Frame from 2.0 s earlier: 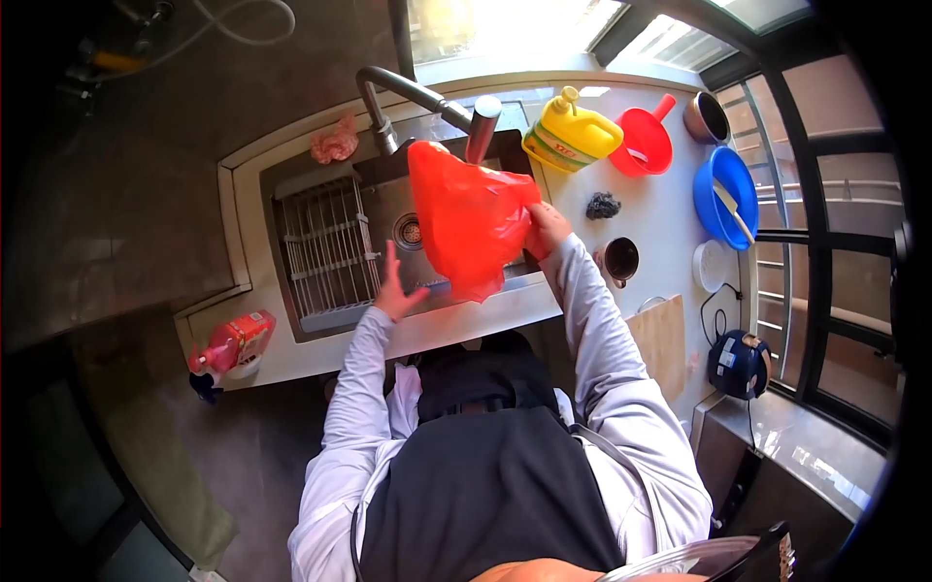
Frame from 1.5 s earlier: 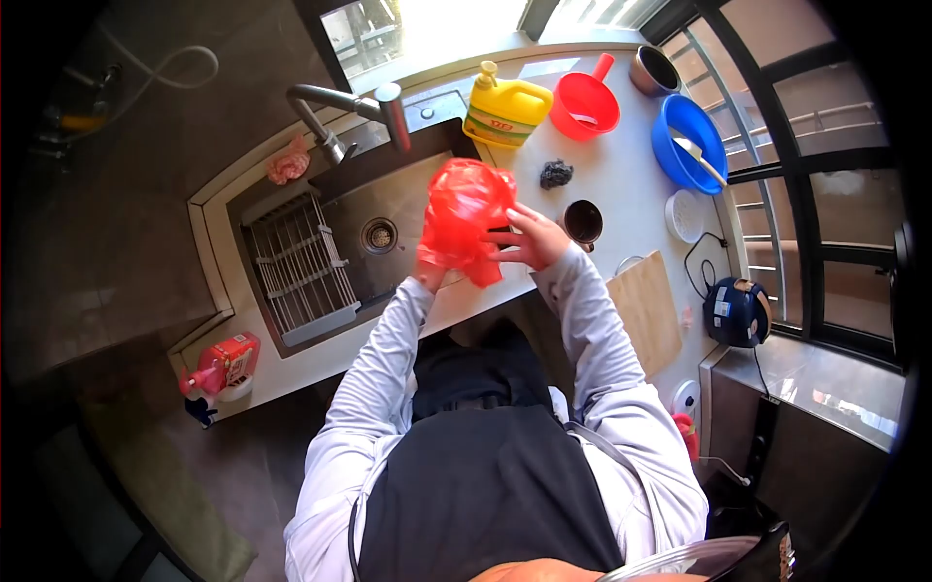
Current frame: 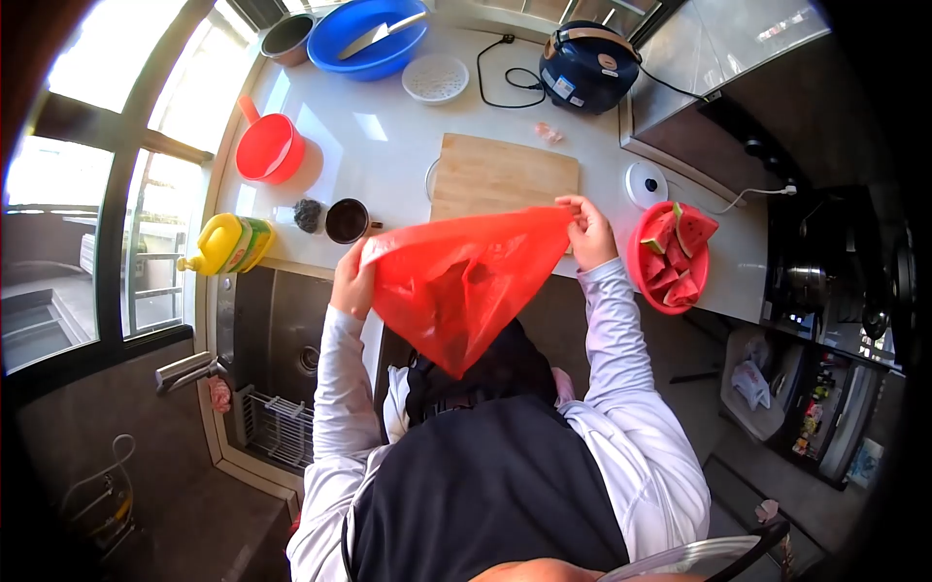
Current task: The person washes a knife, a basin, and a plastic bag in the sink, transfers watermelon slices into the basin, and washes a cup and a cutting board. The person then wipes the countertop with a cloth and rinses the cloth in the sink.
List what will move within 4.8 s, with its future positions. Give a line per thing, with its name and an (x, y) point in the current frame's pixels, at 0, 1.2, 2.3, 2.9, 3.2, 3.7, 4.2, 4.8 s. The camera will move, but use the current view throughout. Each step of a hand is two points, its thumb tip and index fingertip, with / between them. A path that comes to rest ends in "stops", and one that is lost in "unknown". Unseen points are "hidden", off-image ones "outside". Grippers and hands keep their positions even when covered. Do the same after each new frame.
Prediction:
red plastic bag: (463, 284) (516, 179) (494, 187) (427, 249) (360, 194) (336, 124) stops
pink cloth: (218, 393) (218, 393) (218, 393) (218, 393) (218, 393) (218, 393) (246, 397) (439, 234)
left hand: (374, 253)/(384, 242) (444, 177)/(445, 191) (475, 205)/(461, 183) (421, 250)/(399, 228) (361, 326)/(315, 307) (224, 409)/(217, 405) (235, 394)/(240, 398) (398, 268)/(405, 260)
right hand: (575, 228)/(559, 204) (567, 132)/(559, 120) (518, 155)/(521, 134) (442, 261)/(408, 239) (363, 159)/(349, 140) (339, 129)/(344, 81) (359, 159)/(357, 131) (445, 231)/(436, 224)

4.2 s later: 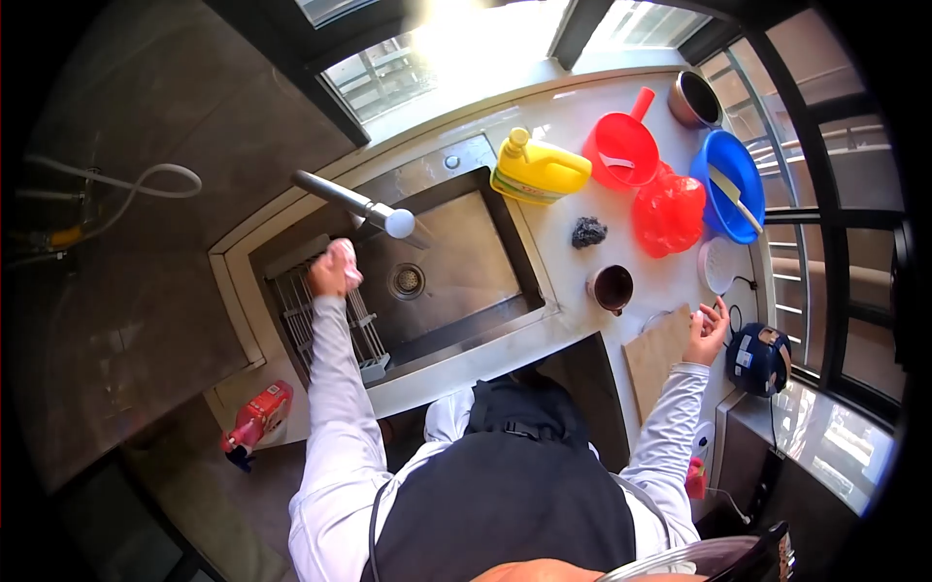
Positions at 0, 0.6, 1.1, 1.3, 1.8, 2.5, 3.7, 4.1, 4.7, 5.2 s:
pink cloth: (344, 263) (671, 400) (604, 382) (528, 348) (433, 277) (407, 265) (395, 333) (485, 368) (597, 406) (667, 451)
left hand: (338, 251)/(336, 257) (640, 393)/(639, 385) (557, 362)/(560, 358) (414, 287)/(420, 280) (380, 235)/(373, 223) (379, 226)/(376, 221) (384, 305)/(425, 302) (391, 316)/(419, 312) (543, 334)/(542, 330) (614, 300)/(612, 301)
right hand: (699, 313)/(716, 297) (670, 400)/(670, 389) (624, 395)/(625, 381) (530, 351)/(530, 334) (431, 244)/(424, 247) (414, 246)/(406, 244) (395, 348)/(396, 330) (438, 328)/(444, 335) (589, 415)/(589, 400) (663, 443)/(658, 442)

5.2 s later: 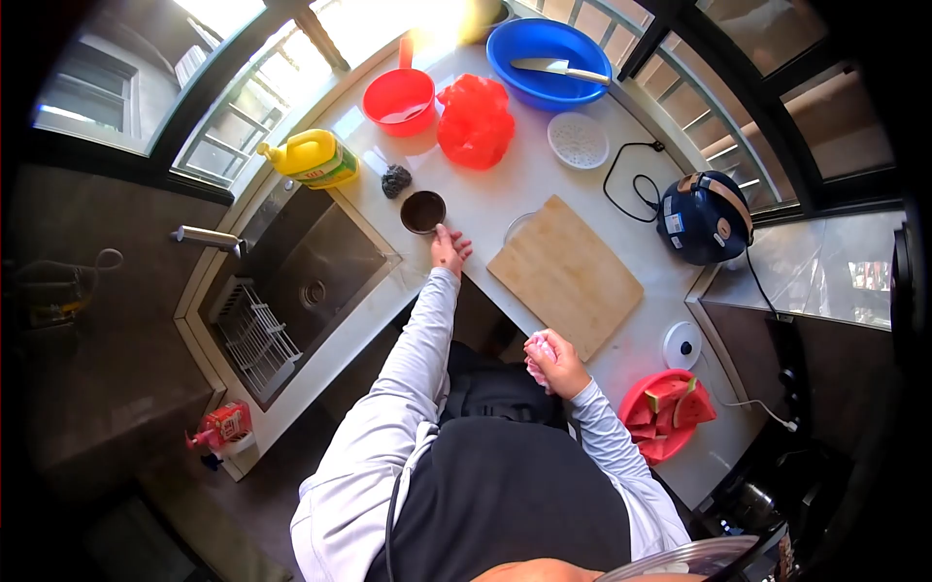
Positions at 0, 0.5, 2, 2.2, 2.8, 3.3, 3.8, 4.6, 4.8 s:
pink cloth: (539, 356) (466, 334) hidden hidden hidden (311, 293) (348, 304) (477, 254) (490, 260)
mug with dark interior: (422, 212) (320, 264) (273, 250) (274, 252) (263, 275) (247, 272) (293, 264) (335, 86) (331, 91)
left hand: (438, 225)/(449, 228) (324, 287)/(328, 288) (273, 269)/(284, 280) (276, 269)/(286, 282) (272, 291)/(274, 295) (254, 293)/(250, 294) (287, 285)/(293, 300) (334, 100)/(348, 104) (336, 100)/(350, 102)
right hand: (531, 347)/(529, 350) (454, 326)/(457, 328) (244, 246)/(245, 240) (246, 238)/(244, 237) (238, 230)/(242, 227) (301, 292)/(309, 292) (339, 301)/(345, 300) (470, 246)/(472, 252) (483, 252)/(483, 258)

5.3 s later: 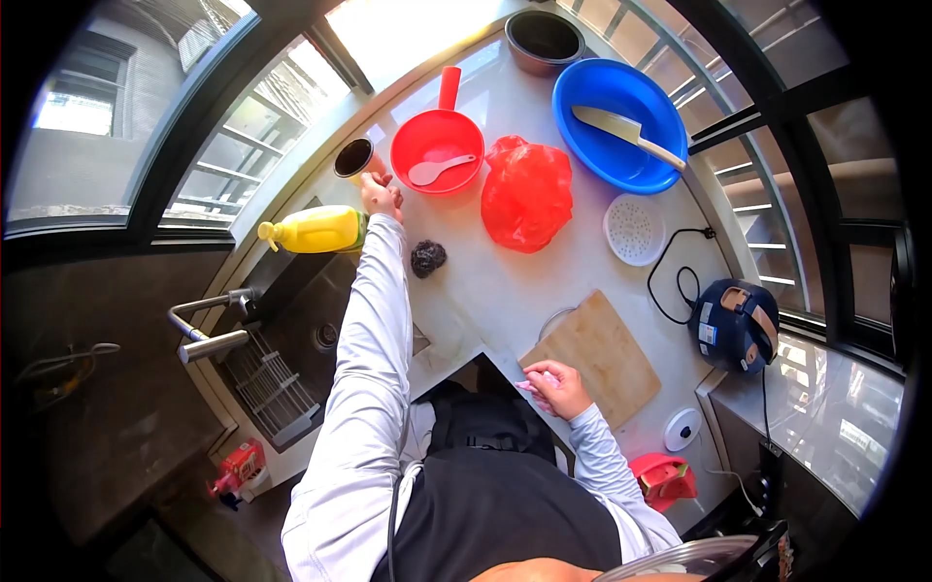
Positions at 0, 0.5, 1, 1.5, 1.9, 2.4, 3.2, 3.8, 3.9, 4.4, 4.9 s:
pink cloth: (537, 384) (532, 397) (553, 431) (645, 393) (636, 358) (595, 312) (579, 328) (640, 394) (652, 385) (626, 420) (628, 417)
left hand: (363, 174)/(376, 178) (372, 179)/(383, 181) (470, 298)/(471, 276) (546, 390)/(555, 347) stops
right hand: (533, 377)/(528, 376) (531, 389)/(526, 388) (559, 431)/(579, 419) (641, 394)/(653, 391) (630, 354)/(633, 350) (601, 315)/(607, 303) (588, 342)/(590, 332) (628, 402)/(629, 400) (635, 385)/(634, 383) (613, 421)/(616, 418) (625, 426)/(631, 423)

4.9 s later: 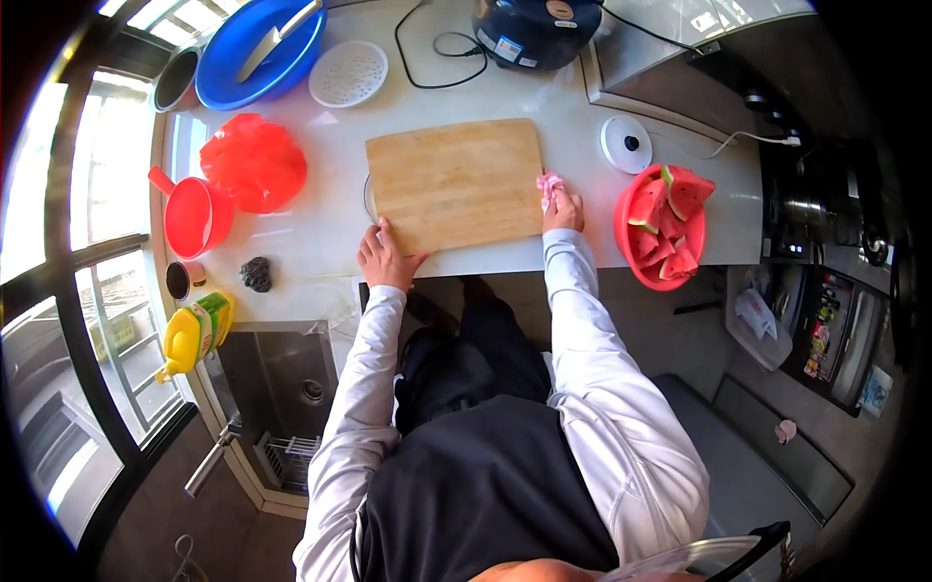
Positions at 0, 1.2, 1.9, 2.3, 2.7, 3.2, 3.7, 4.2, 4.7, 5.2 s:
pink cloth: (549, 189) (481, 135) stops
wooden cutting board: (456, 185) (391, 279) (329, 426) (305, 421) (293, 406) (292, 419) (288, 419) (287, 409) (273, 403) (270, 398)
metal faucet lever: hidden hidden (225, 451) (229, 448) (236, 441) (240, 432) stops
left hand: (423, 254)/(382, 219) (333, 371)/(333, 363) (352, 490)/(347, 477) (317, 470)/(314, 462) (304, 458)/(305, 447) (306, 462)/(300, 456) (298, 462)/(295, 454) (283, 452)/(295, 442) (271, 444)/(282, 432) (264, 439)/(268, 425)
right hand: (553, 198)/(556, 191) (483, 144)/(486, 131) (302, 384)/(310, 368) (250, 467)/(228, 453) (260, 474)/(238, 457) (275, 437)/(256, 416) (296, 437)/(273, 412) (254, 437)/(243, 415) (296, 394)/(285, 373) (263, 449)/(245, 437)

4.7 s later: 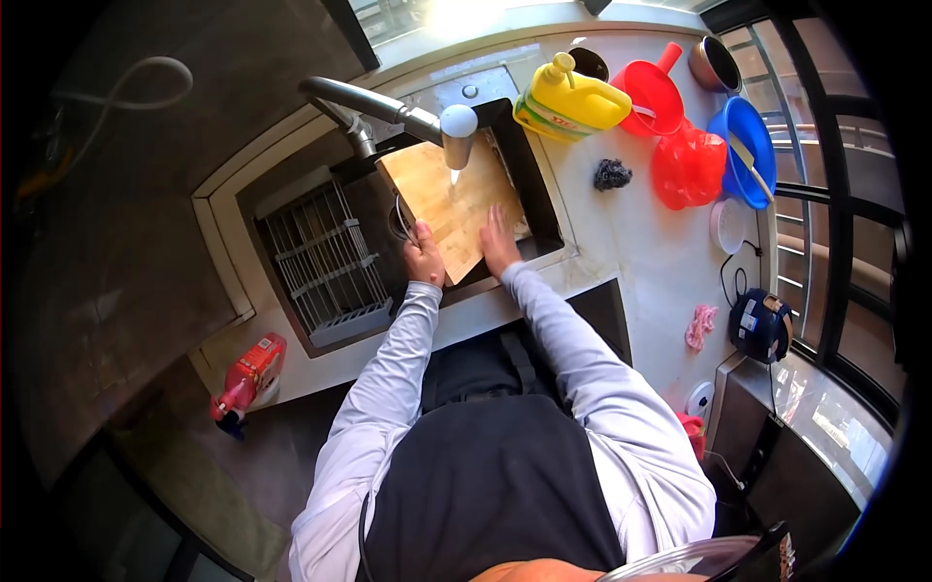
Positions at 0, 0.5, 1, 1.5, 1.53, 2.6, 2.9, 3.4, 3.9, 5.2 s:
wooden cutting board: (454, 204) (470, 201) (470, 205) (445, 214) (443, 216) (343, 288) (351, 277) (367, 283) (376, 279) (407, 286)
left hand: (418, 222)/(434, 231) (433, 213)/(438, 209) (446, 231)/(444, 231) (411, 235)/(426, 246) (408, 238)/(424, 250) (324, 326)/(329, 323) (301, 356)/(315, 352) (353, 370)/(333, 349) (352, 347)/(334, 324) (377, 331)/(371, 303)
right hand: (473, 231)/(486, 206) (432, 222)/(428, 183) (412, 190)/(416, 166) (466, 223)/(477, 201) (468, 214)/(480, 195) (365, 169)/(372, 148) (439, 229)/(436, 224) (443, 219)/(445, 213) (477, 235)/(471, 245) (497, 226)/(503, 208)

